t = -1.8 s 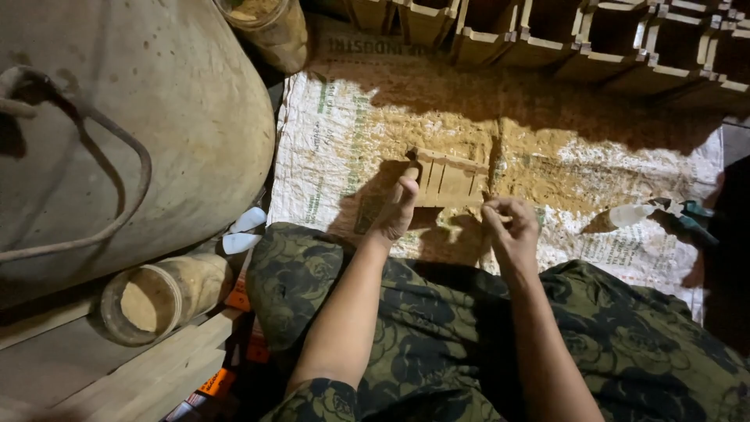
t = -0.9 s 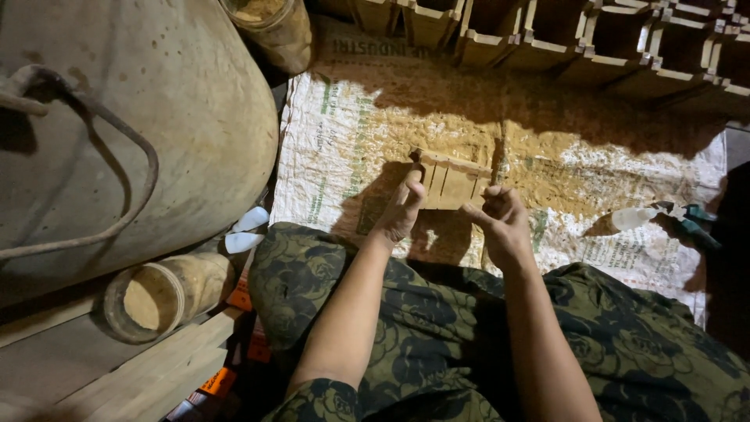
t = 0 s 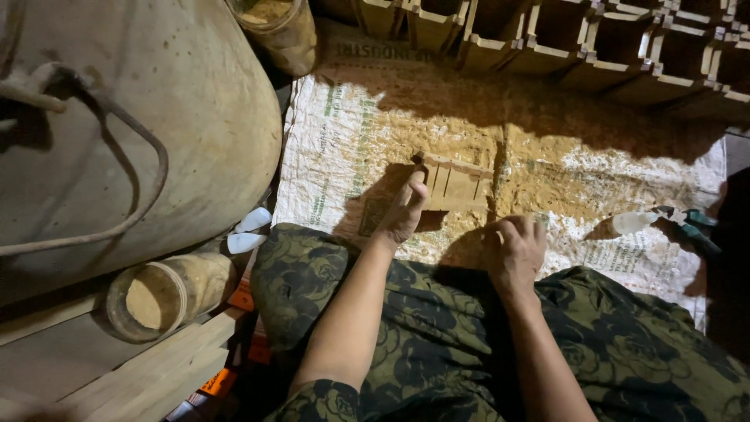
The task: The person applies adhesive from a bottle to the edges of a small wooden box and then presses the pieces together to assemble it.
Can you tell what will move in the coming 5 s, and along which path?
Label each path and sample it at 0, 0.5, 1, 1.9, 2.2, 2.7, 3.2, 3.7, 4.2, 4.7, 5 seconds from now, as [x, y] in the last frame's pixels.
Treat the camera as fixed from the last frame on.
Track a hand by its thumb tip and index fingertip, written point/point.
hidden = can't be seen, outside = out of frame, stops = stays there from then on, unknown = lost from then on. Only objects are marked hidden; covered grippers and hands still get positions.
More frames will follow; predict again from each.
right hand: [490, 231]/[489, 231] [470, 226]/[456, 211] [464, 224]/[450, 205] [485, 222]/[460, 200] [483, 223]/[458, 205] [480, 221]/[456, 211] [472, 230]/[454, 232] [483, 230]/[488, 234] [496, 219]/[493, 227] [456, 215]/[444, 210] [494, 217]/[483, 216]

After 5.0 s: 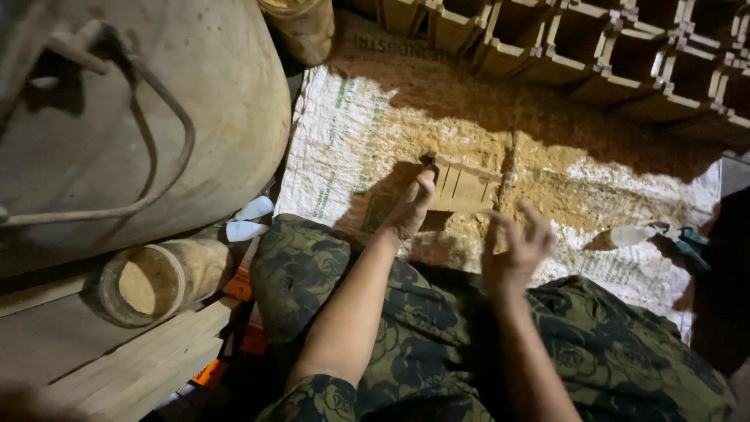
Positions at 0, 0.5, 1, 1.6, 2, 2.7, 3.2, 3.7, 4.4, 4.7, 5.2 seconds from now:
small grooved wooden box: [463, 186] [464, 186] [465, 188] [462, 187] [461, 186] [463, 188] [466, 190] [430, 217] [466, 245] [456, 221] [480, 237]
white plastic glue bottle: [629, 236] [629, 236] [629, 236] [629, 236] [629, 236] [629, 236] [629, 236] [629, 236] [666, 271] [698, 336] [504, 278]
left hand: [429, 170]/[438, 164] [431, 169]/[437, 166] [433, 171]/[445, 157] [429, 175]/[442, 163] [428, 176]/[439, 165] [424, 173]/[440, 168] [421, 178]/[436, 171] [389, 218]/[416, 201] [414, 245]/[428, 222] [405, 215]/[418, 202] [434, 230]/[458, 210]
right hand: [498, 220]/[489, 218] [486, 229]/[487, 218] [493, 219]/[494, 225] [451, 199]/[477, 187] [446, 203]/[474, 174] [456, 186]/[470, 167] [507, 187]/[531, 180] [606, 259]/[629, 258] [619, 250]/[629, 244] [592, 274]/[602, 272] [455, 254]/[486, 252]

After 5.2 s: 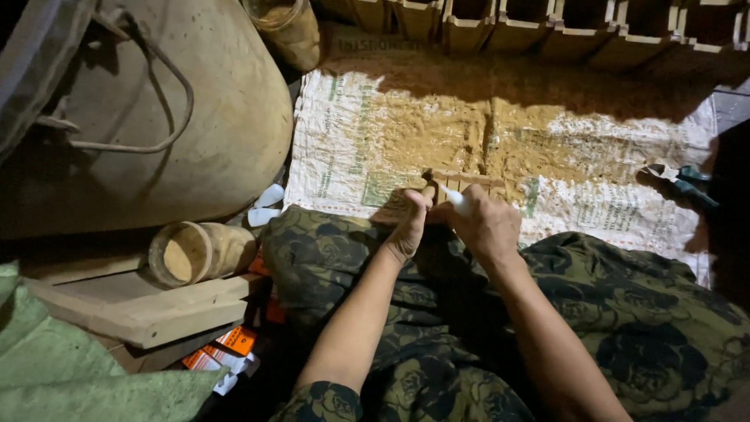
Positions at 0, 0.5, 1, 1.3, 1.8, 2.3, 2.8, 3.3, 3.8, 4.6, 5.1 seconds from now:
small grooved wooden box: [464, 193] [456, 183] stops
white plastic glue bottle: [459, 203] [553, 205] [482, 213] [447, 222] [434, 224] [433, 222] [432, 223] [436, 223] [444, 221] [464, 219] [474, 216]
left hand: [416, 188]/[444, 174] [402, 185]/[426, 172] [401, 178]/[421, 167] [405, 176]/[423, 170] [405, 173]/[427, 169] [403, 172]/[428, 166] [406, 170]/[426, 165] [406, 172]/[427, 168] [402, 174]/[427, 169] stops
right hand: [440, 210]/[468, 204] [545, 211]/[555, 199] [481, 225]/[494, 210] [457, 232]/[464, 217] [453, 230]/[452, 218] [456, 230]/[452, 218] [455, 232]/[451, 220] [457, 232]/[453, 220] [464, 229]/[461, 219] [476, 224]/[477, 215] [485, 222]/[486, 212]

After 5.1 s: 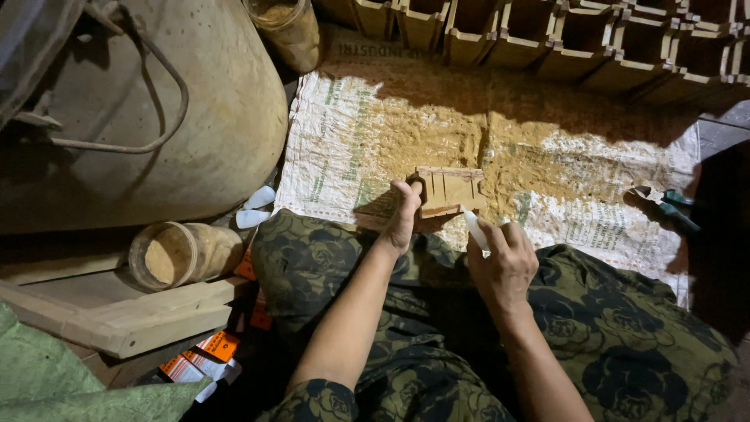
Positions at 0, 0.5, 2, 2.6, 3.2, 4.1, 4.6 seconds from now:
small grooved wooden box: [450, 191] [449, 192] [418, 152] [416, 143] [424, 165] [451, 205] [461, 216]
white plastic glue bottle: [476, 231] [482, 229] [559, 218] [622, 217] [619, 213] [637, 200] [637, 200]
left hand: [394, 181]/[420, 178] [393, 184]/[418, 178] [424, 175]/[417, 144] [449, 161]/[423, 160] [400, 151]/[422, 153] [383, 167]/[409, 213] [436, 207]/[426, 221]
right hand: [479, 234]/[481, 224] [484, 231]/[488, 223] [551, 219]/[562, 219] [619, 229]/[629, 222] [616, 227]/[628, 220] [470, 225]/[478, 217] [478, 216]/[479, 233]

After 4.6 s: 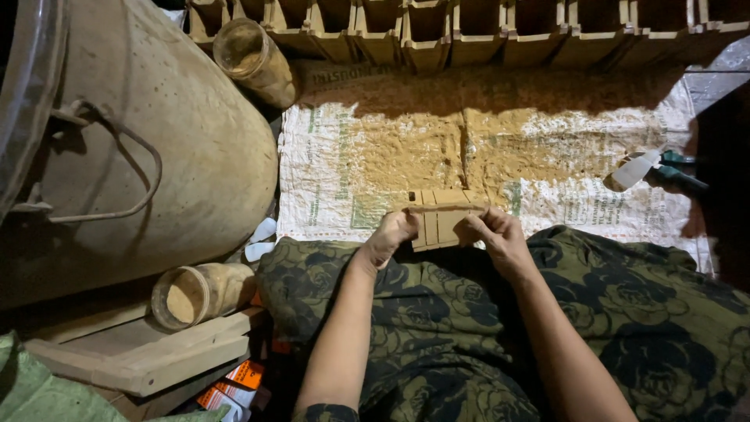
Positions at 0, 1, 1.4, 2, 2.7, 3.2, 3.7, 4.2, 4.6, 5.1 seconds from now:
small grooved wooden box: [444, 219] [375, 170] [384, 170] [405, 179] [417, 185] stops
left hand: [420, 215]/[414, 229] [343, 161]/[343, 164] [349, 166]/[352, 166] [374, 169]/[383, 167] [388, 182]/[393, 173] [390, 189]/[396, 177] [390, 190]/[395, 178] stops
right hand: [457, 217]/[463, 234] [430, 193]/[427, 156] [453, 158]/[455, 151] [446, 196]/[448, 189] [439, 196]/[449, 185] [437, 207]/[451, 188] [446, 203]/[457, 184] [442, 203]/[458, 181] [437, 197]/[454, 178] [435, 195]/[452, 179]

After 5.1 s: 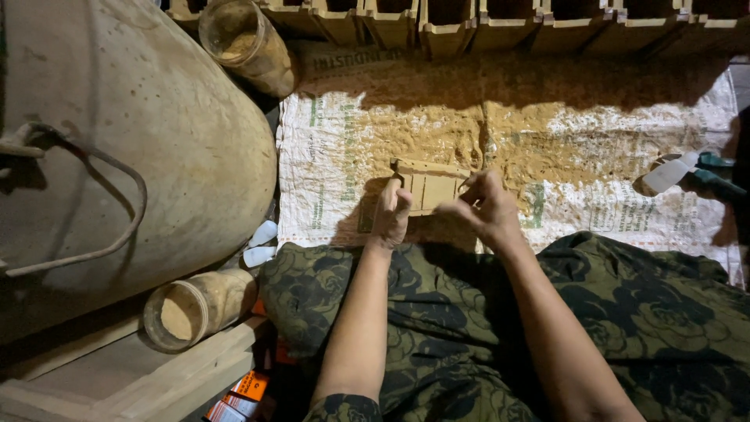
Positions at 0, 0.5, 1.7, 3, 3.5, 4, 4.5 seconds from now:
small grooved wooden box: [431, 188] [414, 178] [434, 187] stops
left hand: [396, 195]/[403, 174] [384, 179]/[392, 165] [389, 182]/[406, 167] [384, 176]/[401, 165] [393, 175]/[409, 156] [389, 180]/[408, 155] [383, 185]/[403, 164]
right hand: [452, 201]/[472, 183] [488, 191]/[489, 179] [446, 202]/[467, 190] [447, 199]/[456, 202] [436, 208]/[466, 178] [437, 199]/[465, 174] [439, 206]/[460, 167]

